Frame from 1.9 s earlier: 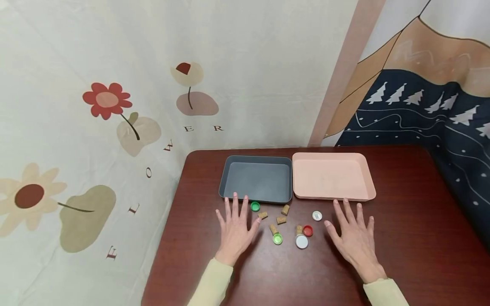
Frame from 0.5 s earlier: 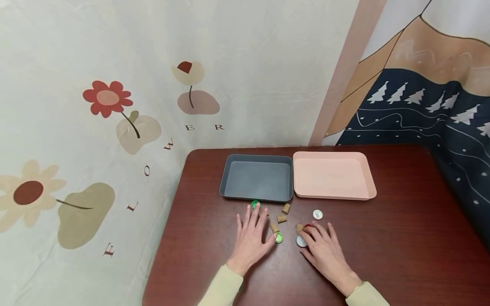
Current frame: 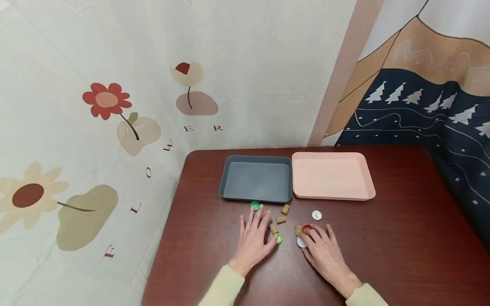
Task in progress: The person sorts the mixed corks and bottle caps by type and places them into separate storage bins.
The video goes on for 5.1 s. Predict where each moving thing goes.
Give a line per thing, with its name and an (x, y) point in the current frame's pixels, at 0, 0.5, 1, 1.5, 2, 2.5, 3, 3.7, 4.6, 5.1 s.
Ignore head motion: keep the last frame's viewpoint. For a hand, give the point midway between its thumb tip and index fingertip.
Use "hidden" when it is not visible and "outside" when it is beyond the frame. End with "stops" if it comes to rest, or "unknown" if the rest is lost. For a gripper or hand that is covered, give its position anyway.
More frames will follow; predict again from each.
plain white bottle cap: (302, 242) (316, 231) (327, 222) (330, 209) (332, 189) (325, 179) stops
left hand: (266, 224) (283, 208) (294, 202) stops
right hand: (295, 243) (310, 233) (321, 224) (325, 210) (326, 190) (319, 179) (319, 180) (318, 186) (303, 224) (299, 230)

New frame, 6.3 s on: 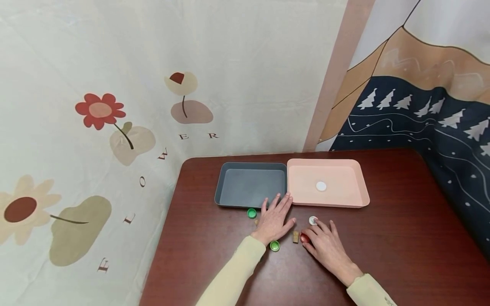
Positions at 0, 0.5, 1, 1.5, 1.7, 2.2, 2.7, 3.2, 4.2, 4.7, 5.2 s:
red bottle cap: (305, 238) (310, 230) (323, 208) (334, 189) (335, 181) stops
right hand: (298, 240) (303, 232) (317, 210) (327, 190) (328, 183) (329, 181) (328, 181) (321, 186) (309, 219) (306, 220) (306, 222)

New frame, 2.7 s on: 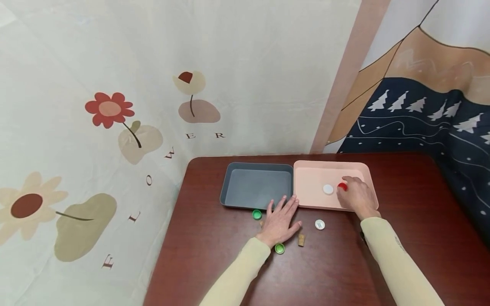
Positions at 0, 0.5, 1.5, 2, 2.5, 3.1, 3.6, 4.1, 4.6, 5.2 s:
white bottle cap with markings: (320, 224) (320, 224) (320, 224) (320, 224) (319, 225) (319, 225) (322, 222) (328, 216) (339, 206) (350, 198)
right hand: (335, 184) (328, 189) (314, 222) (312, 224) (311, 225) (313, 226) (315, 222) (320, 217) (331, 207) (343, 197)

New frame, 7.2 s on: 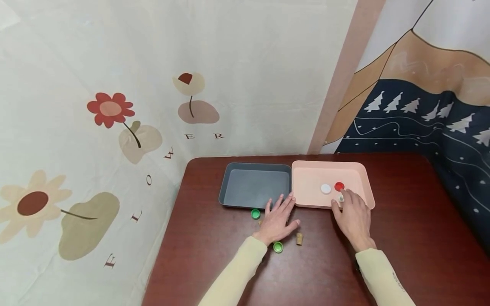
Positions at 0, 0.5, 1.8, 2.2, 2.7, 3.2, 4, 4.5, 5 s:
light green bottle cap: (278, 247) (278, 247) (278, 247) (277, 248) (278, 246) (290, 239) (322, 198) (316, 188) (313, 187)
left hand: (291, 210) (266, 208) (224, 207) unknown
right hand: (332, 197) (322, 208) (271, 248) (268, 249) (271, 247) (282, 240) (314, 199) (310, 188) (307, 187)

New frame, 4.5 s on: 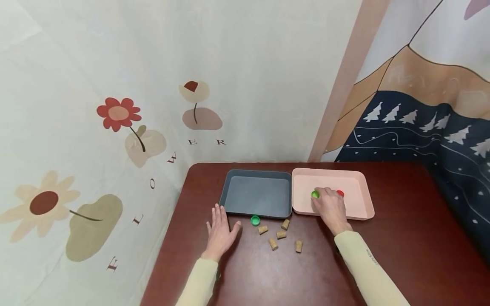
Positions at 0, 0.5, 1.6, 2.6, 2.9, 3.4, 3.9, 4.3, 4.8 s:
right hand: (310, 195) (307, 193) (313, 210) (320, 230) (319, 230) (319, 231) (319, 231) (320, 231) (336, 224)

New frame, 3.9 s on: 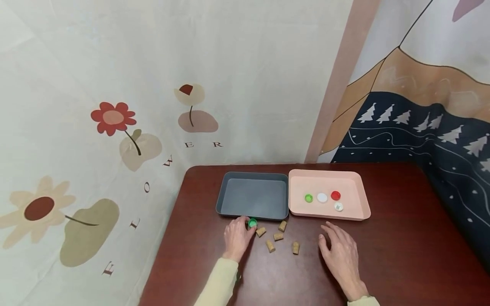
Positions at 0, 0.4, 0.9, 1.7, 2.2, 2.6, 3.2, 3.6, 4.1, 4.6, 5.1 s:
dark green bottle cap: (252, 223) (249, 226) (248, 225) (284, 215) (305, 205) (308, 205) (305, 209) stops
left hand: (245, 225) (241, 227) (241, 225) (277, 216) (299, 205) (301, 207) (291, 197) (271, 197) (245, 198) (220, 199) (219, 203)
right hand: (316, 233) (317, 232) (332, 225) (359, 210) stops

